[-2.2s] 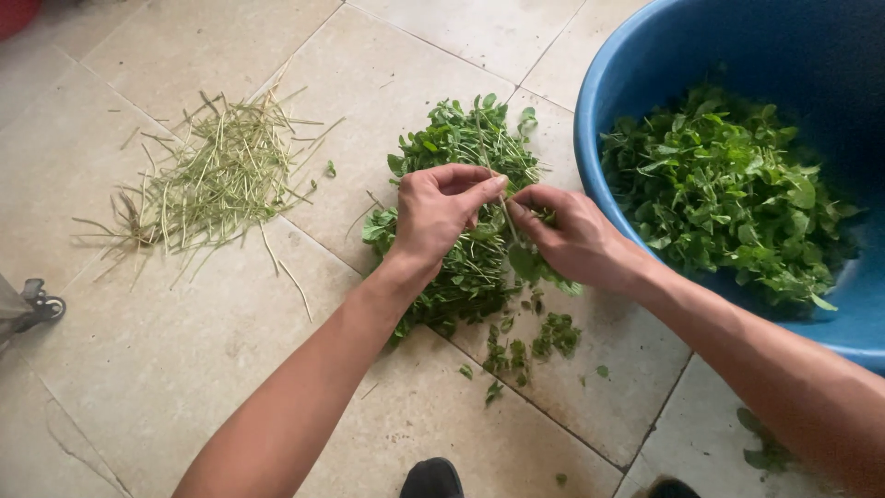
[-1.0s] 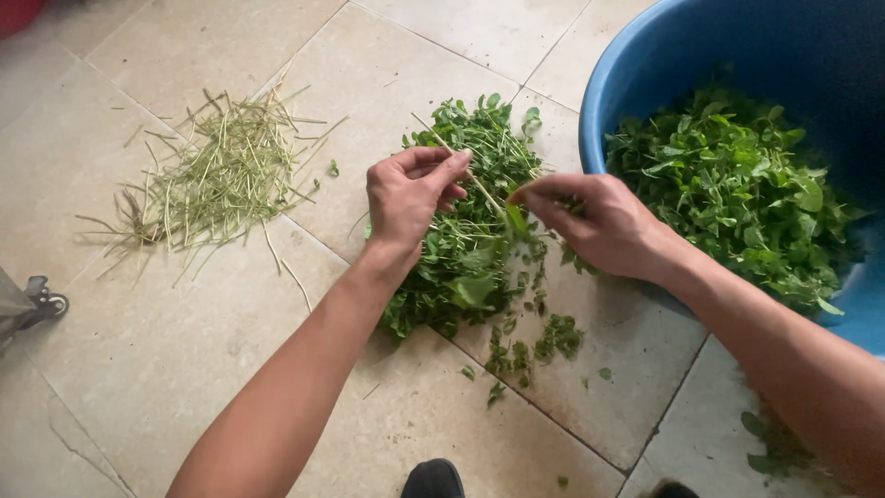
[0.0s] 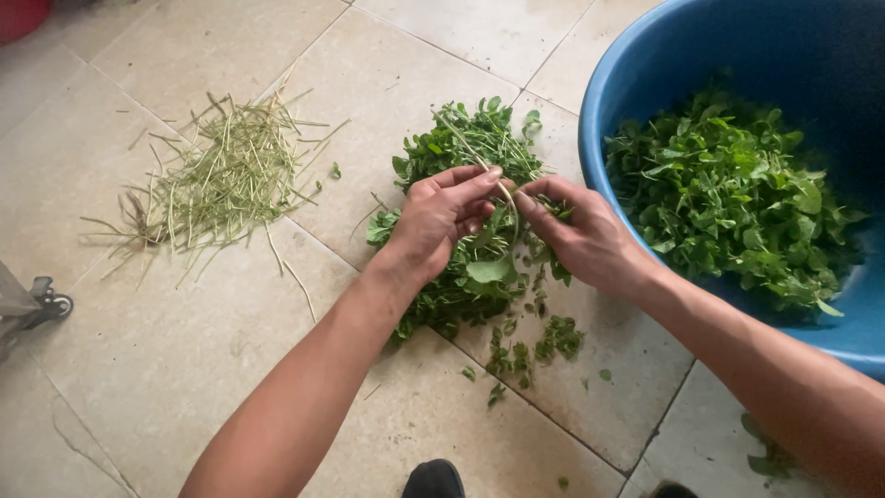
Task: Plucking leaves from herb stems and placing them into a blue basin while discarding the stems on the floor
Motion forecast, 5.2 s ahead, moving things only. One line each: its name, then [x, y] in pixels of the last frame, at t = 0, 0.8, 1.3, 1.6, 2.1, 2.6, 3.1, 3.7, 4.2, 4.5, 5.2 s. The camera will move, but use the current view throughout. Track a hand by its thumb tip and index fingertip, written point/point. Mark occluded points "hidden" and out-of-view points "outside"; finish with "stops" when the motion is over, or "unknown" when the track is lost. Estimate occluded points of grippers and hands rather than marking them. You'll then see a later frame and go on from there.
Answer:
herb sprig: [505, 194] [494, 185] [474, 176] [433, 166] [442, 175] [463, 173] [465, 176] [316, 120] hidden hidden hidden
handful of plucked leaves: [556, 252] [545, 241] [576, 231] [601, 202] [569, 213] [571, 185] [560, 215] [584, 246] [588, 240] [597, 248] [556, 250]
herb sprig: hidden hidden hidden hidden hidden hidden hidden hidden hidden [466, 226] [515, 232]
left hand: [496, 174]/[491, 171] [497, 190]/[497, 162] [478, 173]/[472, 155] [431, 155]/[425, 141] [446, 167]/[434, 163] [479, 168]/[465, 172] [486, 182]/[473, 185] [340, 123]/[331, 119] [465, 239]/[474, 237] [470, 219]/[472, 215] [499, 190]/[496, 187]
right hand: [519, 208]/[509, 208] [507, 231]/[505, 222] [542, 177]/[537, 186] [554, 161]/[554, 171] [535, 202]/[527, 187] [552, 179]/[549, 174] [526, 200]/[521, 183] [554, 194]/[548, 214] [565, 181]/[562, 200] [555, 202]/[550, 207] [502, 213]/[502, 202]

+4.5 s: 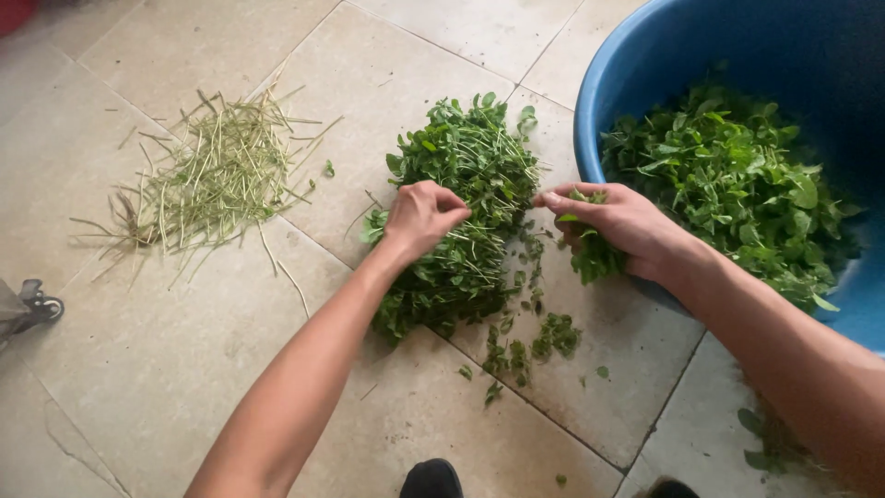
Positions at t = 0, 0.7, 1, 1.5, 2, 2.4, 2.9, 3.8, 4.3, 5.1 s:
handful of plucked leaves: [592, 245] [550, 248] [555, 249] [564, 250] [578, 245] [567, 256] [583, 260] [571, 257] [557, 259] [577, 262]
herb sprig: [460, 224] [508, 230] [519, 227] [515, 225] [501, 216] [492, 195] hidden hidden hidden hidden
herb sprig: hidden hidden hidden hidden hidden hidden hidden [494, 205] [514, 217] hidden
left hand: [464, 216]/[466, 212] [492, 188]/[489, 184] [498, 183]/[492, 173] [500, 184]/[491, 175] [479, 168]/[466, 165] [459, 163]/[445, 164] [254, 112]/[207, 118] [483, 199]/[481, 194] [502, 198]/[502, 193] [437, 208]/[442, 203]
right hand: [549, 199]/[544, 204] [496, 211]/[496, 200] [512, 209]/[506, 208] [506, 201]/[501, 203] [525, 212]/[512, 205] [519, 217]/[513, 231] [557, 206]/[550, 214] [527, 213]/[528, 222] [511, 214]/[507, 218] [538, 214]/[535, 225]

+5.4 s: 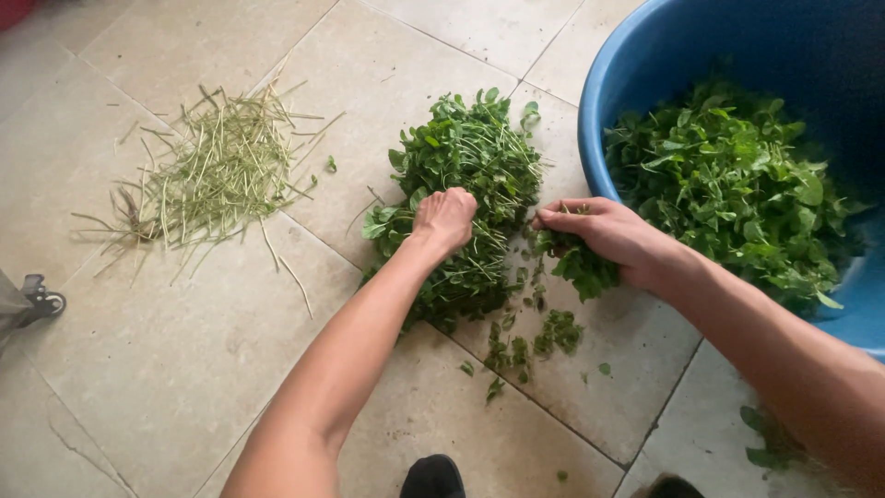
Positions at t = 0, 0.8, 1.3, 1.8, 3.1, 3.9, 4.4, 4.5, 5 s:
handful of plucked leaves: [584, 263] [570, 248] [572, 251] [589, 252] [564, 259] [578, 252] [563, 250] [552, 248] [546, 249]
herb sprig: hidden [521, 208] [519, 210] [497, 194] hidden hidden hidden hidden hidden
herb sprig: hidden hidden hidden hidden hidden hidden [433, 215] [463, 230] [507, 237]
left hand: [457, 219]/[461, 221] [513, 222]/[516, 206] [509, 226]/[516, 212] [489, 201]/[485, 195] [447, 168]/[451, 165] [451, 233]/[455, 235] [460, 159]/[458, 166] [470, 160]/[470, 164] [501, 165]/[495, 150]
right hand: [543, 215]/[540, 225] [515, 196]/[518, 195] [524, 211]/[522, 219] [535, 220]/[534, 215] [526, 210]/[521, 218] [557, 205]/[550, 213] [519, 213]/[520, 213] [501, 202]/[501, 196] [510, 198]/[500, 210]

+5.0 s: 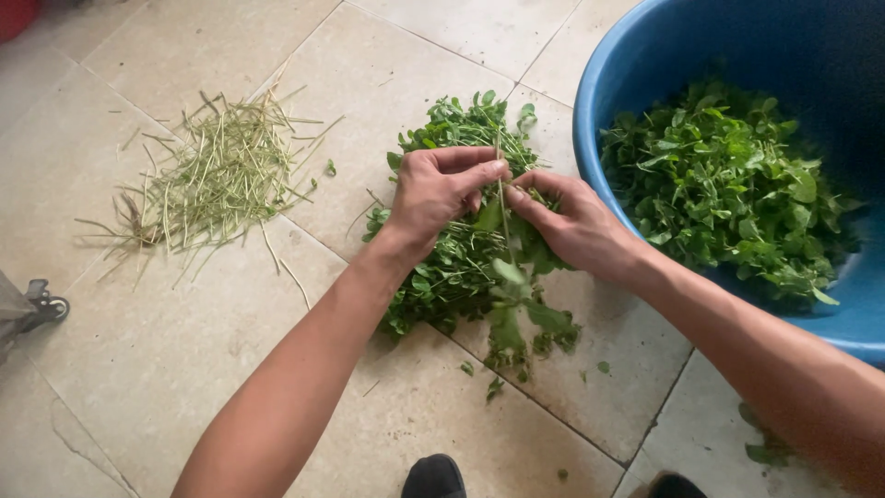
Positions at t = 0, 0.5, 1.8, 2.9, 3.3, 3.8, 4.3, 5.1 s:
handful of plucked leaves: [545, 246] [558, 243] [545, 247] [555, 242] [561, 237] [565, 239] [590, 212] [546, 217]
herb sprig: [506, 235] [511, 228] [496, 208] [491, 196] [451, 175] [460, 156] [446, 139] [481, 173]
left hand: [499, 164]/[494, 150] [494, 156]/[480, 149] [498, 181]/[490, 169] [492, 169]/[482, 161] [447, 136]/[432, 135] [452, 130]/[436, 136] [438, 122]/[421, 135] [500, 171]/[487, 177]
right hand: [509, 196]/[499, 208] [510, 186]/[501, 192] [513, 221]/[505, 224] [532, 182]/[524, 188] [530, 221]/[510, 206] [526, 208]/[524, 217] [574, 143]/[570, 164] [517, 189]/[516, 184]

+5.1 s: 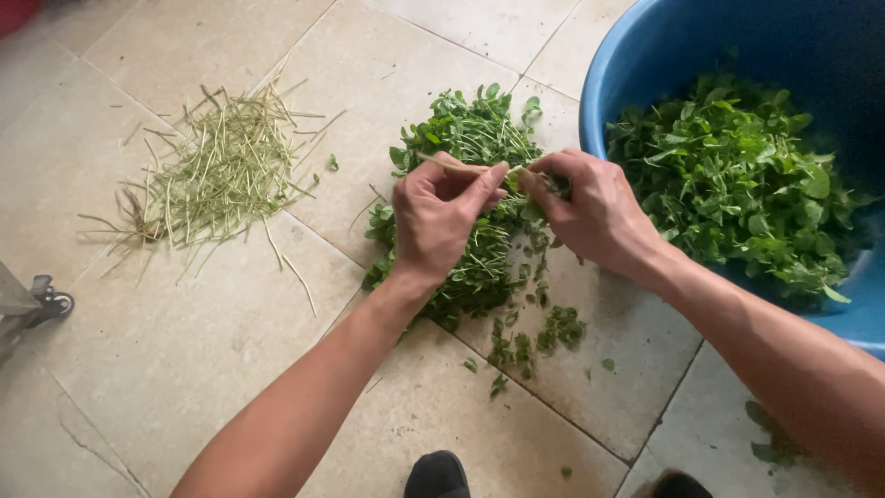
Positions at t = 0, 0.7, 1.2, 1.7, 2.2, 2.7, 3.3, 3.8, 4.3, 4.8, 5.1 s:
handful of plucked leaves: [550, 214] [592, 219] [598, 229] [567, 245] [561, 266] [571, 238] [551, 237] [582, 252] [586, 256] [578, 259] [574, 254]
herb sprig: hidden hidden hidden [487, 200] [489, 191] [487, 173] [509, 186] hidden hidden hidden hidden
left hand: [504, 168]/[490, 174] [448, 237]/[456, 235] [469, 237]/[472, 237] [476, 166]/[470, 163] [475, 149]/[467, 149] [476, 143]/[470, 146] [506, 182]/[506, 176] [327, 151]/[306, 154] [472, 271]/[476, 275] [502, 239]/[506, 229] [507, 238]/[513, 228]
right hand: [521, 186]/[520, 181] [581, 155]/[571, 174] [577, 163]/[568, 180] [512, 196]/[507, 195] [492, 222]/[490, 223] [542, 182]/[538, 186] [516, 192]/[517, 197] [539, 210]/[536, 212] [541, 210]/[537, 215] [517, 202]/[514, 198] [525, 228]/[526, 225]

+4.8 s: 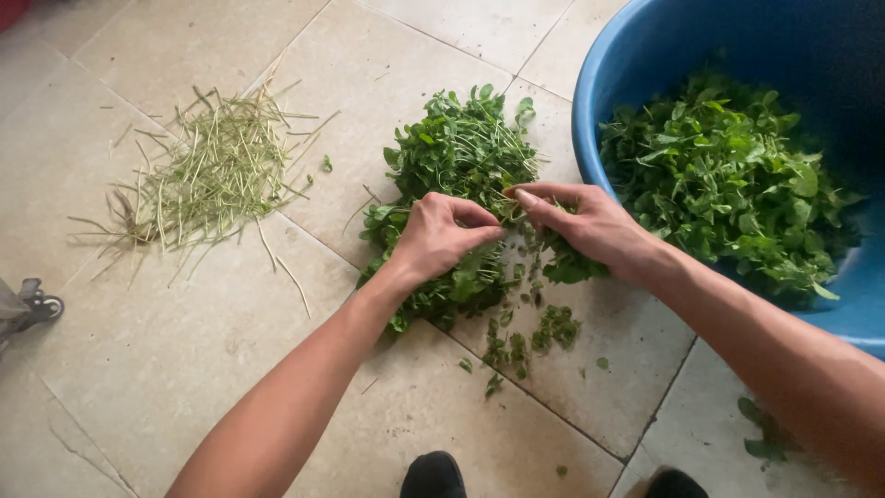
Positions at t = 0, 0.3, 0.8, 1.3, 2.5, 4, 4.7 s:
handful of plucked leaves: [571, 256] [567, 251] [563, 275] [558, 252] [559, 238] [573, 261] [569, 240]
herb sprig: [503, 225] [502, 243] [485, 226] [497, 195] [489, 192] hidden hidden
left hand: [496, 237]/[501, 227] [501, 236]/[507, 225] [482, 187]/[467, 184] [481, 167]/[468, 170] [481, 171]/[467, 159] [444, 266]/[447, 268] [490, 216]/[495, 201]
right hand: [510, 200]/[508, 195] [519, 225]/[520, 223] [497, 239]/[495, 245] [517, 209]/[513, 214] [511, 189]/[505, 192] [523, 223]/[521, 227] [515, 180]/[518, 178]

